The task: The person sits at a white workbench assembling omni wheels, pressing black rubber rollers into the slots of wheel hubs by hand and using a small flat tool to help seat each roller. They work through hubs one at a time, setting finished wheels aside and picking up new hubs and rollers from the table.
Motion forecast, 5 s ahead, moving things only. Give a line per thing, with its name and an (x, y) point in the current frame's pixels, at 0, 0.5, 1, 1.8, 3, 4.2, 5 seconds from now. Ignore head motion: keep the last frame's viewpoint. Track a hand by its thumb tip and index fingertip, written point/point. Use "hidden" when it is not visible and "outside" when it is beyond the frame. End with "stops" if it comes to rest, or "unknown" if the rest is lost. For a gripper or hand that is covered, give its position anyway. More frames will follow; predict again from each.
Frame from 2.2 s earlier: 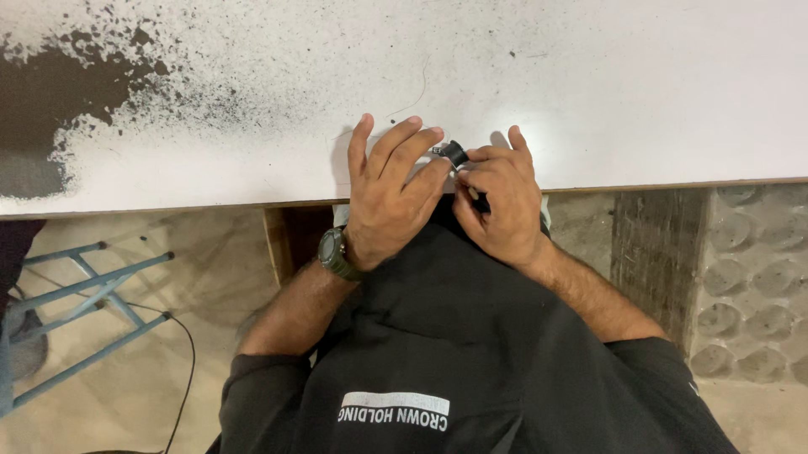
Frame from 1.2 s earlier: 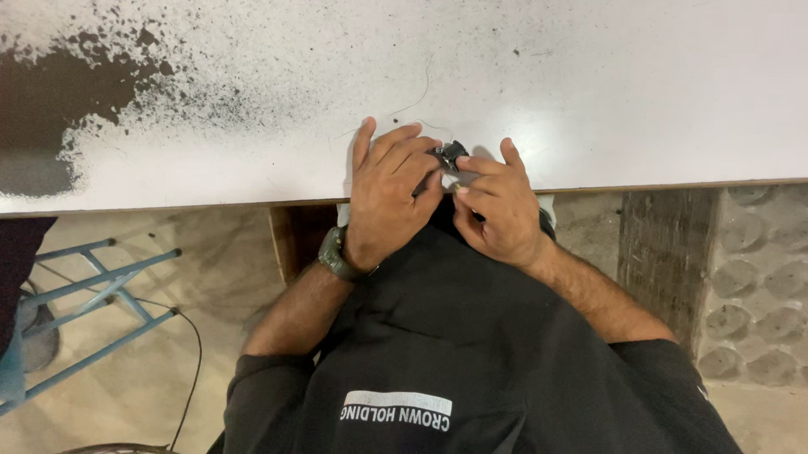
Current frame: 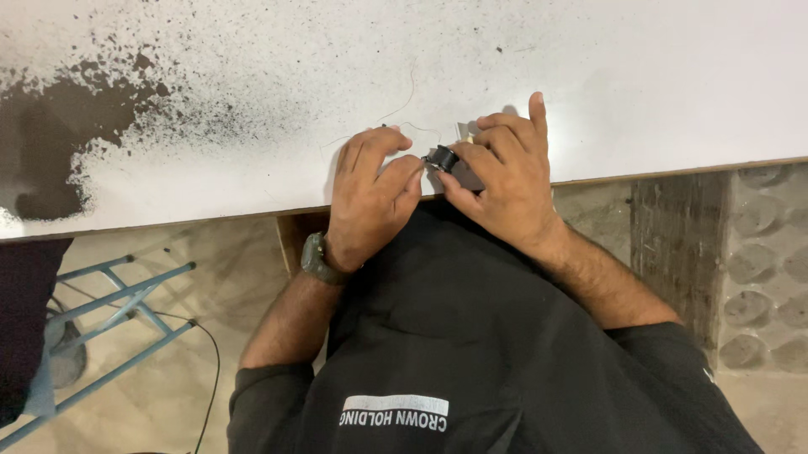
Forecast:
small flat blade tool with taped handle: (468, 134) (468, 133) (459, 192) (583, 22) (536, 153) (492, 178) (509, 176)
black wheel hub with metal center: hidden hidden (84, 96) (357, 9) (460, 163) stops
left hand: (414, 174)/(415, 162) (420, 167)/(418, 163) (426, 177)/(420, 174) (386, 86)/(338, 24) (482, 207)/(477, 119) (460, 164)/(453, 158) (449, 160)/(430, 146)
right hand: (443, 174)/(457, 151) (446, 177)/(457, 152) (453, 191)/(457, 186) (571, 39)/(587, 22) (530, 162)/(552, 147) (486, 174)/(491, 163) (496, 170)/(505, 162)

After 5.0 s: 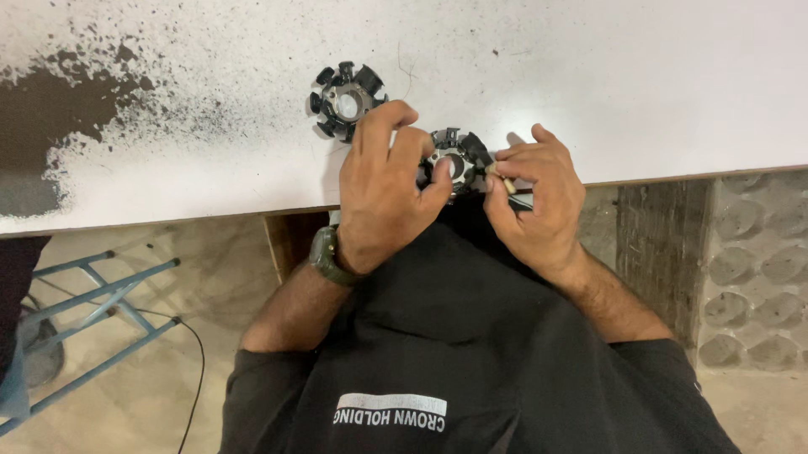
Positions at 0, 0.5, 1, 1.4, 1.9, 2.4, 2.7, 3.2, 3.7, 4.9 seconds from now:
small flat blade tool with taped handle: (502, 180) (496, 172) (495, 168) (481, 183) (473, 180) (491, 179) (481, 184) (476, 182) (526, 143) (470, 166)
black wheel hub with metal center: (451, 165) (452, 161) (455, 165) (458, 170) (455, 168) (461, 169) (460, 169) (456, 169) (503, 134) (605, 51)
black wheel hub with metal center: (346, 102) (346, 102) (346, 102) (346, 102) (346, 102) (346, 102) (346, 102) (346, 102) (349, 104) (422, 158)
left hand: (443, 164)/(424, 149) (439, 152)/(437, 127) (444, 165)/(448, 149) (441, 161)/(442, 145) (436, 161)/(432, 151) (453, 174)/(454, 158) (445, 159)/(445, 145) (435, 168)/(439, 150) (404, 136)/(358, 91) (431, 173)/(433, 151)
right hand: (490, 174)/(499, 167) (483, 165)/(491, 156) (481, 164)/(490, 154) (471, 181)/(478, 172) (469, 180)/(476, 176) (481, 174)/(493, 170) (473, 181)/(481, 177) (468, 180)/(478, 176) (512, 135)/(518, 127) (462, 167)/(470, 154)

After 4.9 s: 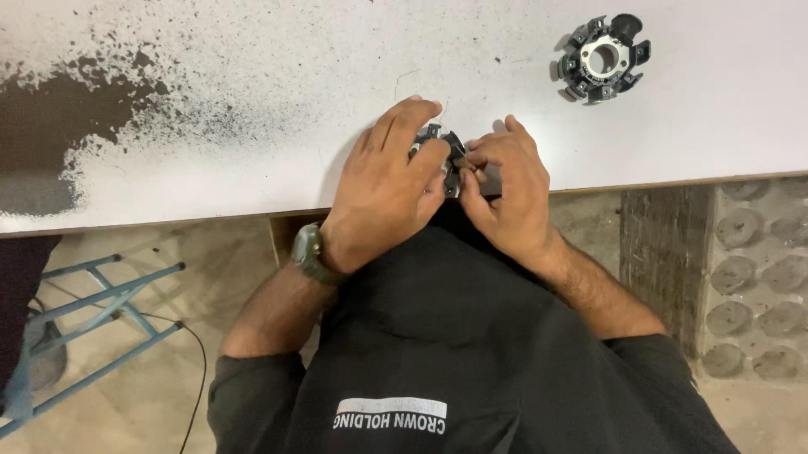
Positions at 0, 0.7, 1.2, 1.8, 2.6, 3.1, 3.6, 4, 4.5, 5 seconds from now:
small flat blade tool with taped handle: (473, 169) (465, 178) (469, 176) (467, 178) (478, 162) (481, 161) (468, 183) (468, 178) (463, 178) (538, 152)
black wheel hub with metal center: (427, 161) (427, 163) (429, 158) (428, 160) (431, 165) (439, 165) (444, 165) (442, 166) (443, 168) (451, 166)
left hand: (436, 176)/(438, 154) (432, 176)/(430, 164) (433, 163)/(426, 161) (431, 166)/(429, 160) (435, 157)/(427, 133) (421, 156)/(423, 142) (429, 158)/(429, 143) (427, 160)/(423, 153) (421, 170)/(424, 156) (466, 186)/(437, 108)
right hand: (466, 171)/(473, 157) (457, 176)/(461, 163) (459, 175)/(463, 162) (459, 174)/(458, 163) (467, 162)/(472, 152) (468, 160)/(473, 149) (458, 180)/(463, 169) (455, 173)/(462, 166) (454, 175)/(457, 168) (533, 157)/(552, 152)

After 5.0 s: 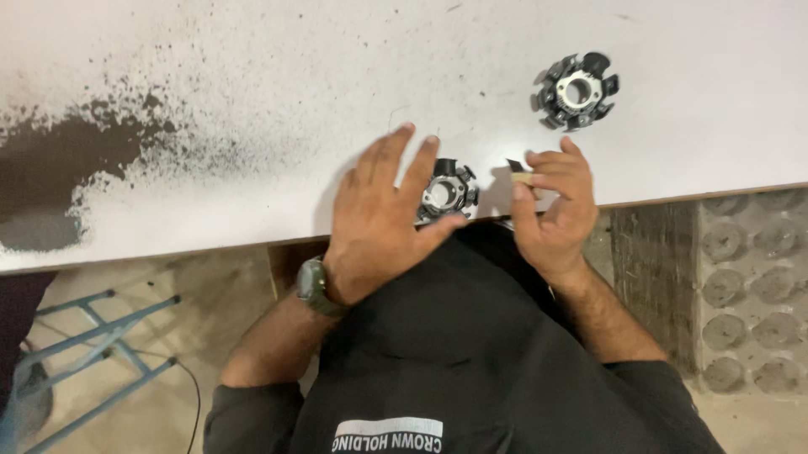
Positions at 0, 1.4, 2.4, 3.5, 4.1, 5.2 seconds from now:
small flat blade tool with taped handle: (523, 177) hidden (563, 163) (492, 213) (489, 218) (503, 203)
black wheel hub with metal center: (442, 193) hidden (715, 62) stops
black wheel hub with metal center: hidden outside (348, 151) (454, 196) stops
left hand: (457, 211)/(427, 141) outside (379, 213)/(362, 89) (454, 203)/(448, 191) (461, 211)/(458, 200) (448, 202)/(434, 184)
right hand: (519, 181)/(535, 177) (665, 134)/(680, 129) (563, 171)/(586, 154) (483, 211)/(489, 202) (478, 211)/(483, 201) (494, 202)/(502, 196)

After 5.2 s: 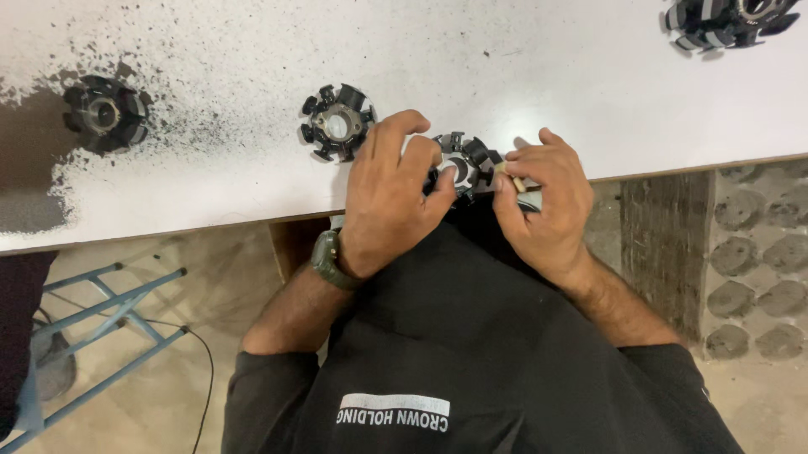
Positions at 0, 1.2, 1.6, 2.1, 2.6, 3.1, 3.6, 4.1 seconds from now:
small flat blade tool with taped handle: (508, 173) (498, 185) (492, 179) (478, 168) (503, 148) (472, 161) (467, 177) (463, 177)
black wheel hub with metal center: (454, 170) (463, 170) (463, 169) (465, 166) (571, 81) stops
black wheel hub with metal center: (336, 124) (336, 124) (336, 124) (336, 124) (410, 157) (423, 161) stops
left hand: (448, 172)/(432, 153) (451, 155)/(453, 141) (440, 164)/(442, 155) (440, 176)/(440, 162) (446, 187)/(401, 107) (394, 184)/(391, 172) (431, 165)/(426, 144) (430, 173)/(427, 158)
right hand: (498, 173)/(506, 165) (484, 178)/(491, 166) (480, 176)/(487, 169) (475, 171)/(478, 164) (498, 155)/(512, 146) (459, 159)/(465, 151) (455, 173)/(461, 162) (456, 173)/(458, 165)

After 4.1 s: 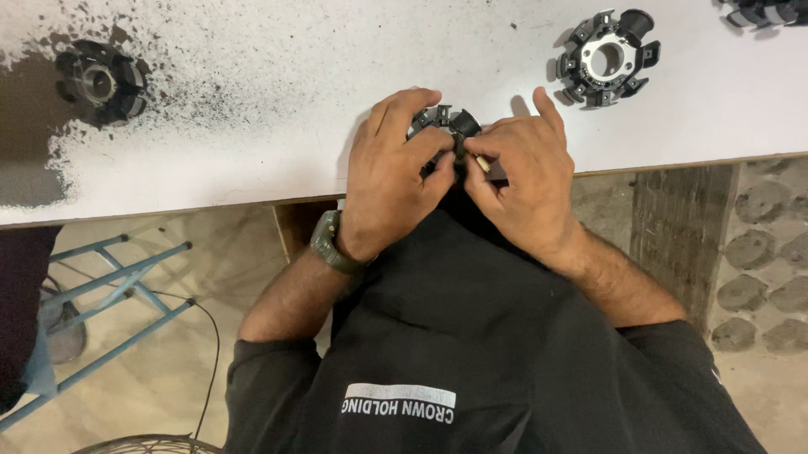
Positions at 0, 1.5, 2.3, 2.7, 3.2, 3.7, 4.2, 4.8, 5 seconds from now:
small flat blade tool with taped handle: (481, 161) (495, 144) (494, 150) (483, 159) (485, 159) hidden hidden (644, 65) (600, 108)
black wheel hub with metal center: (442, 143) (443, 145) (456, 149) (454, 150) (457, 149) (457, 147) (463, 145) (608, 69) (610, 71)
black wheel hub with metal center: (100, 83) (100, 83) (100, 83) (100, 83) (100, 83) (100, 83) (100, 83) (237, 102) (363, 129)
left hand: (446, 156)/(444, 141) (438, 141)/(431, 119) (438, 133)/(440, 119) (439, 137)/(437, 128) (439, 143)/(437, 133) (434, 150)/(436, 139) (444, 156)/(446, 142) (311, 113)/(201, 11) (424, 151)/(372, 40)
right hand: (473, 157)/(476, 148) (479, 139)/(486, 128) (478, 144)/(483, 133) (473, 154)/(475, 145) (475, 156)/(477, 149) (470, 151)/(472, 151) (479, 144)/(474, 143) (644, 79)/(654, 68) (593, 113)/(611, 107)

